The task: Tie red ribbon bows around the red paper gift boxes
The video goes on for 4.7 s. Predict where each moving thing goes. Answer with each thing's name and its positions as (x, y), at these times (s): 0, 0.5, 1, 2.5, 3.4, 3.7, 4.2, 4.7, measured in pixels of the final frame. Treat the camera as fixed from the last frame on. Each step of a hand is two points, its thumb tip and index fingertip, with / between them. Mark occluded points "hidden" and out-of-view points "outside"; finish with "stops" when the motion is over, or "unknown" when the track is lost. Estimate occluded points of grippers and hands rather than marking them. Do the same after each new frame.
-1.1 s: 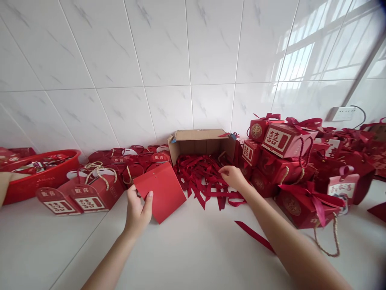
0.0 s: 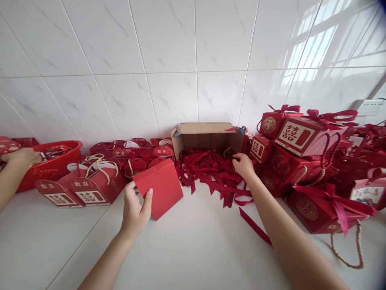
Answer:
plain red paper gift box: (160, 188) (162, 187) (161, 188) (139, 185) (144, 184) stops
bunch of red satin ribbons: (210, 172) (210, 172) (210, 172) (205, 168) (199, 207) (201, 215) (202, 207) (211, 203)
left hand: (152, 190)/(141, 180) (152, 191)/(142, 181) (152, 191)/(142, 181) (134, 185)/(121, 180) (183, 206)/(187, 194) (198, 213)/(199, 192) (181, 196)/(184, 195) (188, 203)/(187, 199)
right hand: (230, 158)/(231, 156) (199, 215)/(194, 206) unknown

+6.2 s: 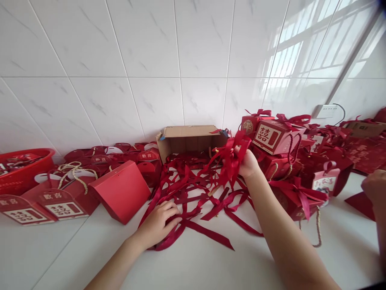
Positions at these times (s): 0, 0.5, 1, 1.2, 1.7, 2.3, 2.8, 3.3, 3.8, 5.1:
plain red paper gift box: (121, 192) (121, 192) (121, 192) (121, 192) (121, 192) (121, 192) (121, 192) (121, 192) (121, 192) (150, 186)
bunch of red satin ribbons: (205, 189) (206, 190) (207, 190) (192, 212) stops
short red strap with gold stud: hidden hidden (191, 157) (181, 154) (191, 168) (194, 171) (195, 175) (200, 180) (198, 176) (202, 181)
left hand: (179, 217)/(181, 220) (202, 174)/(192, 162) (186, 162)/(182, 162) (176, 160)/(173, 158) (193, 169)/(188, 168) (196, 171)/(187, 174) (198, 173)/(193, 176) (196, 178)/(203, 174) (193, 173)/(197, 174) (141, 165)/(139, 158)

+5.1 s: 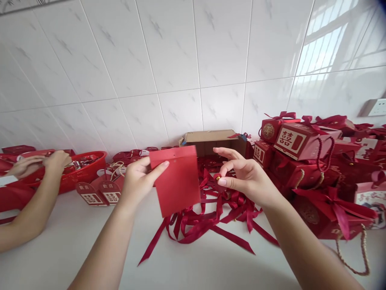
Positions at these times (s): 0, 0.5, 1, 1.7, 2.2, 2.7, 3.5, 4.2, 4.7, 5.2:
plain red paper gift box: (177, 180) (210, 179) (181, 176) (212, 173) (206, 178) (214, 179) (215, 179) (221, 175) (220, 181) (225, 177)
short red strap with gold stud: (217, 179) (226, 180) (283, 151) (223, 166) (226, 172) (227, 160) (229, 160) (223, 158) (220, 159) (217, 160)
left hand: (169, 164)/(167, 159) (201, 153)/(165, 130) (165, 147)/(166, 145) (200, 155)/(199, 155) (196, 155)/(195, 160) (210, 166)/(211, 165) (211, 168)/(213, 166) (229, 173)/(211, 152) (223, 172)/(210, 155) (214, 167)/(205, 166)
right hand: (217, 182)/(222, 181) (225, 167)/(228, 167) (286, 144)/(289, 145) (219, 170)/(224, 171) (222, 174)/(227, 175) (221, 169)/(223, 169) (223, 169)/(224, 169) (223, 161)/(228, 164) (218, 164)/(224, 168) (230, 156)/(237, 159)

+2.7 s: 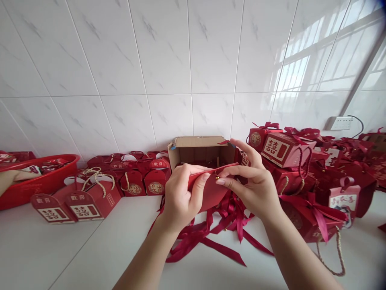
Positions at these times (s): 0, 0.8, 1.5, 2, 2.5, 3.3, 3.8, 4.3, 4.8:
plain red paper gift box: (210, 190) (211, 190) (218, 185) (216, 191) (221, 187) (215, 218) (216, 210) (218, 212) (223, 219)
short red strap with gold stud: (223, 169) (224, 169) (218, 167) (214, 167) (211, 168) (192, 184) (198, 188) (204, 193) (203, 186)
left hand: (205, 175)/(207, 174) (205, 177)/(209, 175) (223, 182)/(206, 160) (217, 181)/(203, 163) (207, 176)/(198, 174) (185, 170)/(193, 163) (210, 182)/(213, 180) (218, 187)/(221, 186) (212, 180)/(216, 186)
right hand: (217, 179)/(218, 179) (218, 178)/(219, 178) (218, 169)/(223, 173) (212, 172)/(218, 177) (225, 164)/(231, 167) (216, 207)/(225, 207) (221, 201)/(228, 203) (221, 201)/(227, 203) (217, 191)/(217, 186)

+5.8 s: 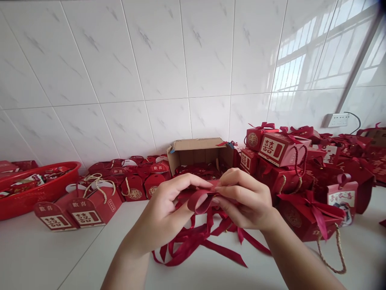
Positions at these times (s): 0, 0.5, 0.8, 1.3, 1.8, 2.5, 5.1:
plain red paper gift box: (204, 201) (206, 199) (206, 198) (205, 206) (204, 230) (208, 222) hidden
short red strap with gold stud: (200, 201) (197, 173) (197, 172) (196, 169) (206, 181) (212, 193) hidden
plain red paper gift box: hidden hidden hidden hidden hidden (117, 204) (139, 191)
left hand: (203, 195)/(213, 189) (204, 181)/(207, 176) (202, 178)/(205, 174) (205, 178)/(208, 174) (210, 186)/(207, 189) (211, 194)/(214, 200) (136, 169)/(117, 160)
right hand: (219, 198)/(216, 200) (208, 185)/(210, 179) (206, 183)/(208, 180) (207, 182)/(214, 185) (205, 200)/(206, 201) (213, 200)/(206, 203) (256, 161)/(256, 152)

